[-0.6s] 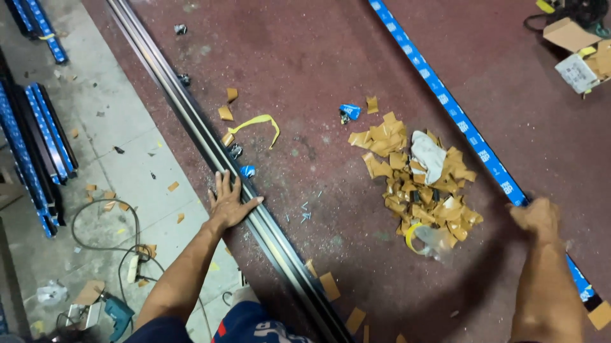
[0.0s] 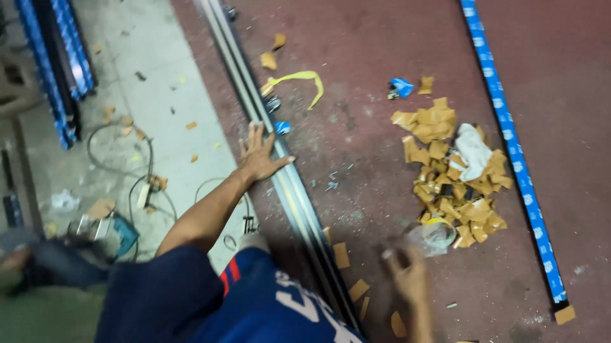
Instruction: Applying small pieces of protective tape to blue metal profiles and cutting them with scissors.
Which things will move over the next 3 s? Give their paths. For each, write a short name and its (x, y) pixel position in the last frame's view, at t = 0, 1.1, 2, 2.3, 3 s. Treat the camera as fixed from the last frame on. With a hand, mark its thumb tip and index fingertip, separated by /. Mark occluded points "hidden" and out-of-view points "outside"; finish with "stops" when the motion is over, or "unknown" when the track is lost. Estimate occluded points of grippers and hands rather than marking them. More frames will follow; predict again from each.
grooved metal profile with blue film backing: (279, 164) (332, 267) (336, 314) (339, 309) (374, 342)
left hand: (295, 158)/(274, 131) (286, 153)/(273, 149) (281, 185)/(281, 183) (286, 184)/(285, 188) (311, 198)/(308, 197)
right hand: (386, 252)/(390, 242) (332, 326)/(342, 312) outside/(342, 341) outside outside/(386, 338)

